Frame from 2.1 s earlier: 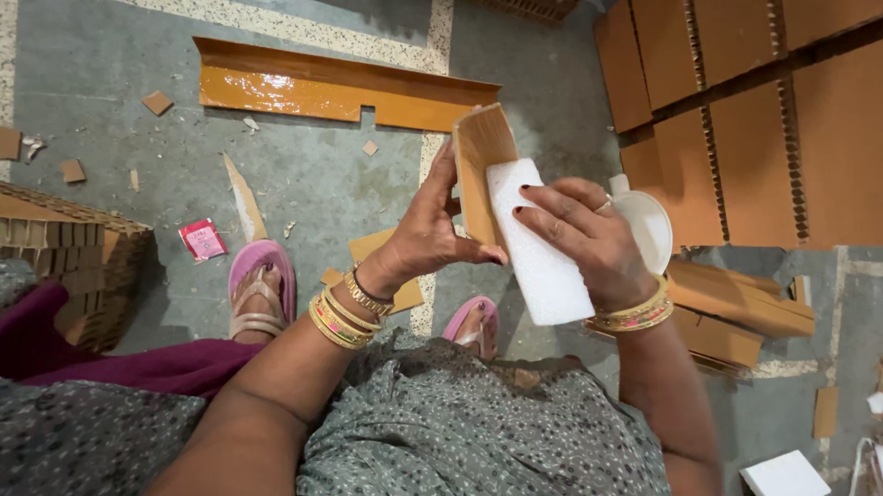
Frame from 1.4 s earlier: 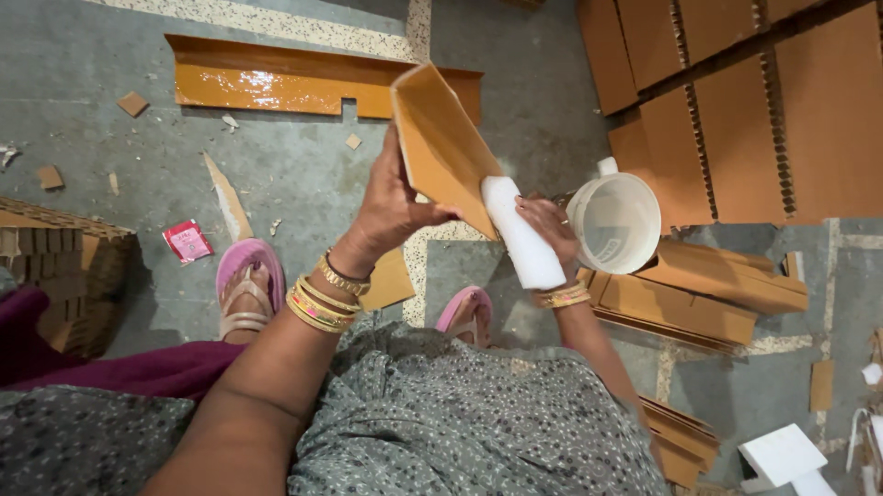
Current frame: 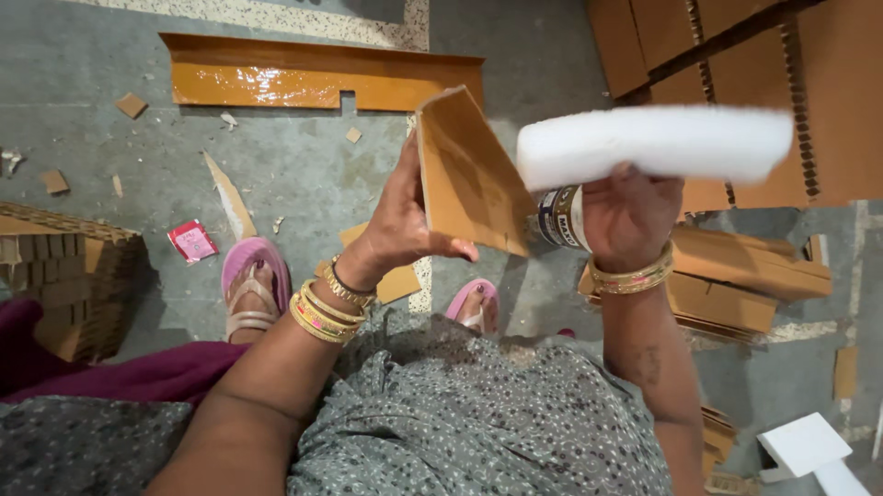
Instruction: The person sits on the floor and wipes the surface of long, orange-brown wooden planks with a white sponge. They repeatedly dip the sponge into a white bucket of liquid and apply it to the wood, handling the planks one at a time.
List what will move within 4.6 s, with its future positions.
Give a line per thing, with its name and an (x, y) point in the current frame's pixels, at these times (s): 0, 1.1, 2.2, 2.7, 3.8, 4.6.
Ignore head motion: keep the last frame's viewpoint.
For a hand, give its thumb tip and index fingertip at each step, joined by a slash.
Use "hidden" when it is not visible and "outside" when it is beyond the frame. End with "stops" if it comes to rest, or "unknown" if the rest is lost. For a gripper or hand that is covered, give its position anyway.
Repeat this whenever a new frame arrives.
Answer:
notched orange-brown angled plank: (469, 176) (407, 139) (490, 112) (506, 86) (405, 121) (400, 111)
white foam sponge: (654, 145) (525, 219) (549, 211) (612, 268) (752, 192) (682, 193)
left hand: (475, 261)/(440, 109) (453, 195)/(434, 146) (478, 157)/(549, 148) (480, 114)/(527, 91) (423, 161)/(294, 77) (423, 161)/(301, 68)
right hand: (627, 167)/(644, 126) (515, 217)/(520, 199) (532, 210)/(557, 178) (593, 254)/(602, 218) (721, 211)/(758, 184) (670, 203)/(673, 199)

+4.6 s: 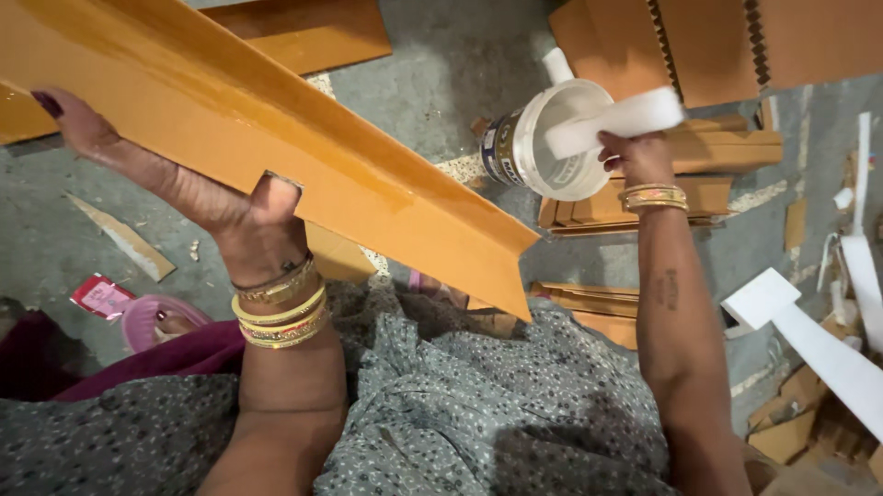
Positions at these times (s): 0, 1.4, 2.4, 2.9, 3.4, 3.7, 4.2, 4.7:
notched orange-brown angled plank: (255, 131) (229, 152) (209, 157) (211, 167) (207, 183) (237, 175) (220, 165) (202, 166)
white foam sponge: (614, 123) (366, 203) (299, 210) (399, 282) (468, 285) (419, 260) (326, 236) (457, 266)
left hand: (306, 181)/(93, 113) (147, 168)/(188, 94) (127, 171)/(185, 93) (87, 177)/(128, 110) (36, 198)/(71, 111) (109, 176)/(148, 116) (101, 176)/(134, 116) (187, 179)/(47, 168)
right hand: (603, 136)/(606, 130) (358, 221)/(333, 181) (303, 197)/(243, 166) (393, 264)/(349, 248) (475, 277)/(439, 261) (422, 255)/(393, 239) (334, 217)/(278, 203) (473, 257)/(430, 238)

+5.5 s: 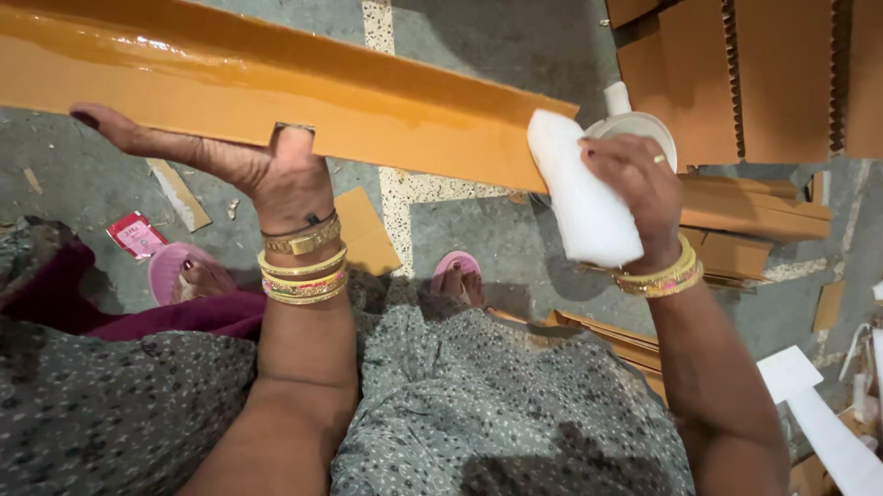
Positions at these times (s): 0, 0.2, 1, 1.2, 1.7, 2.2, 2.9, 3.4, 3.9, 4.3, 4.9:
notched orange-brown angled plank: (276, 85) (287, 77) (270, 84) (262, 79) (290, 85) (334, 106) (300, 98) (286, 92) (290, 78) (340, 67) (410, 98)
white foam sponge: (582, 190) (556, 172) (589, 170) (602, 166) (553, 180) (527, 97) (632, 177) (678, 169) (620, 159) (607, 169) (635, 179)
left hand: (301, 92)/(110, 116) (305, 112)/(135, 118) (287, 89)/(119, 108) (190, 96)/(84, 104) (326, 112)/(155, 108) (392, 137)/(248, 138) (322, 117)/(126, 108) (312, 110)/(122, 114) (287, 131)/(298, 90) (345, 117)/(335, 73) (408, 128)/(316, 14)
right hand: (571, 182)/(587, 156) (542, 168)/(562, 134) (583, 159)/(597, 137) (597, 157)/(617, 136) (539, 175)/(557, 148) (498, 133)/(501, 100) (607, 178)/(622, 163) (653, 188)/(686, 157) (607, 176)/(629, 162) (593, 188)/(605, 180) (642, 187)/(637, 188)

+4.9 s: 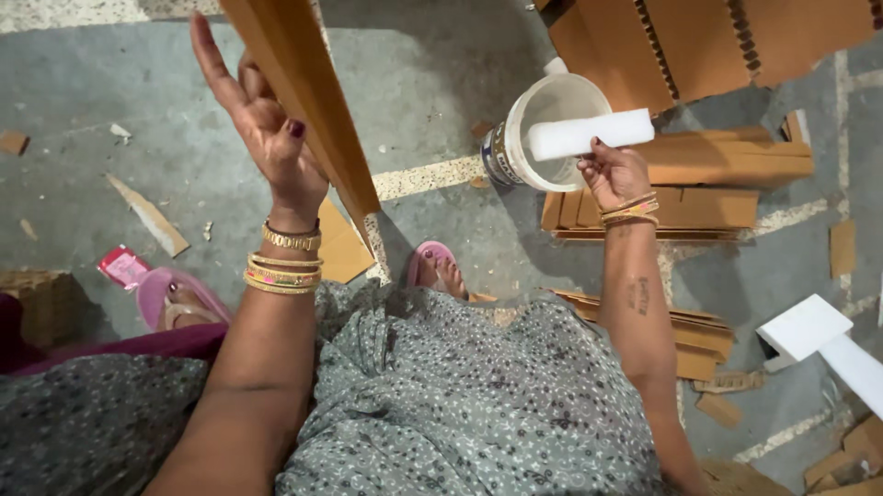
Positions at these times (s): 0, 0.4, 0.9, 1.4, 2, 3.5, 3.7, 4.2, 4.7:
notched orange-brown angled plank: (306, 90) (353, 84) (332, 69) (333, 53) (381, 147) (362, 117) (359, 124) (290, 126) (275, 131)
white foam sponge: (590, 134) (584, 133) (590, 125) (593, 139) (578, 110) (411, 115) (399, 122) (329, 140) (133, 102)
left hand: (304, 119)/(194, 25) (323, 122)/(282, 70) (307, 173)/(302, 165) (300, 173)/(308, 160) (284, 184)/(303, 175) (338, 198)/(268, 97) (341, 180)/(254, 90) (247, 134)/(241, 97) (161, 119)/(195, 62)
right hand: (598, 140)/(594, 142) (590, 143)/(586, 140) (592, 126)/(589, 123) (596, 129)/(590, 123) (581, 123)/(578, 120) (408, 135)/(407, 126) (398, 142)/(396, 132) (336, 149)/(312, 111) (147, 126)/(56, 62)

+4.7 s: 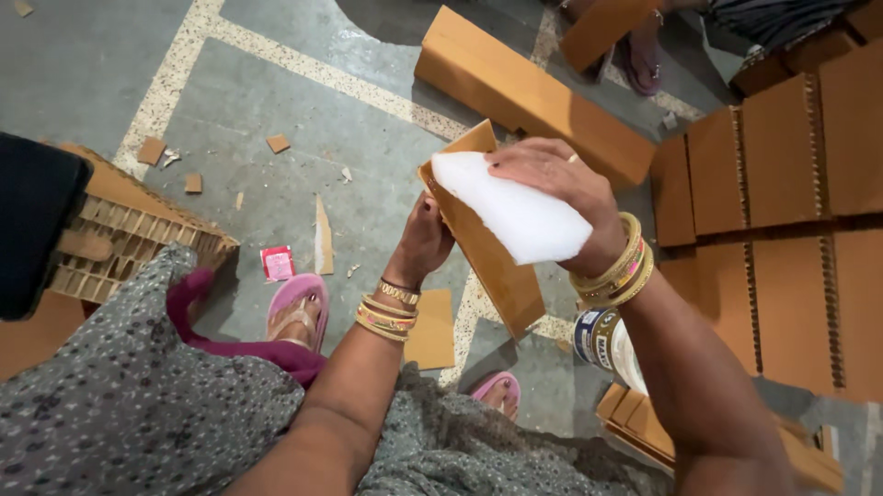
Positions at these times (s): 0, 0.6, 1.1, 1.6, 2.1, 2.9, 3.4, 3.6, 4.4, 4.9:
notched orange-brown angled plank: (483, 237) (463, 200) (493, 223) (481, 212) (484, 211) (506, 227) (504, 192) (503, 202) (485, 198) (477, 192)
white foam sponge: (510, 209) (499, 274) (548, 199) (542, 266) (533, 275) (560, 233) (541, 269) (549, 284) (550, 278) (536, 248)
left hand: (426, 196)/(461, 174) (400, 178)/(439, 167) (445, 185)/(461, 155) (430, 181)/(447, 148) (443, 186)/(463, 157) (477, 213)/(492, 172) (464, 196)/(488, 167) (462, 201)/(483, 166) (434, 169)/(453, 147) (425, 166)/(446, 136)
right hand: (500, 221)/(496, 177) (509, 274)/(484, 251) (529, 207)/(526, 171) (543, 269)/(526, 241) (536, 272)/(527, 256) (534, 219)/(565, 195) (535, 271)/(529, 234) (544, 283)/(536, 251) (549, 273)/(535, 243) (530, 239)/(523, 211)

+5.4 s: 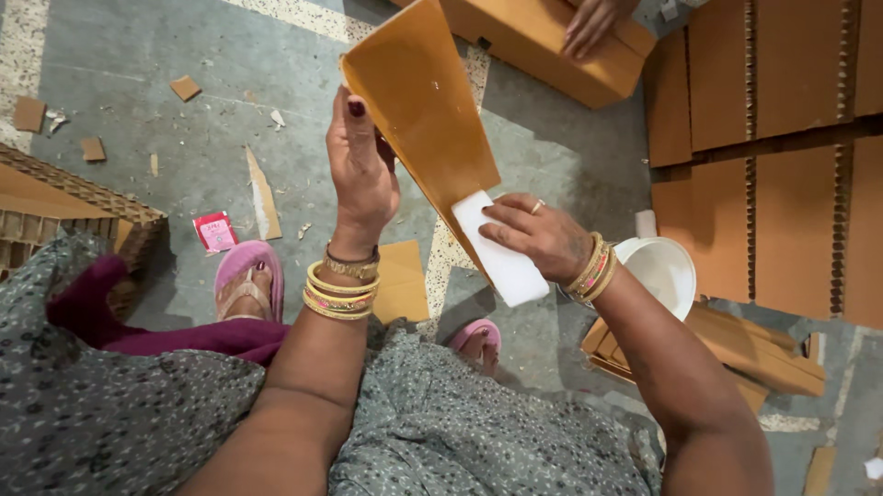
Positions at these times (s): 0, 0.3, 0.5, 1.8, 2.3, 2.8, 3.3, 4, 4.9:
notched orange-brown angled plank: (430, 138) (422, 142) (419, 142) (424, 111) (415, 131) (422, 129) (440, 133) (430, 126) (431, 137)
white foam sponge: (498, 249) (514, 215) (511, 199) (441, 159) (493, 255) (510, 257) (525, 197) (475, 162) (520, 211)
left hand: (351, 99)/(384, 80) (338, 100)/(365, 76) (332, 103)/(358, 70) (341, 106)/(376, 72) (318, 92)/(355, 56) (369, 97)/(375, 73) (386, 105)/(391, 77) (373, 106)/(381, 76) (369, 107)/(374, 81)
right hand: (503, 244)/(483, 224) (515, 211)/(502, 185) (511, 196)/(501, 167) (434, 149)/(414, 111) (495, 250)/(475, 233) (515, 251)/(498, 234) (513, 193)/(514, 173) (472, 145)/(464, 126) (510, 207)/(513, 190)

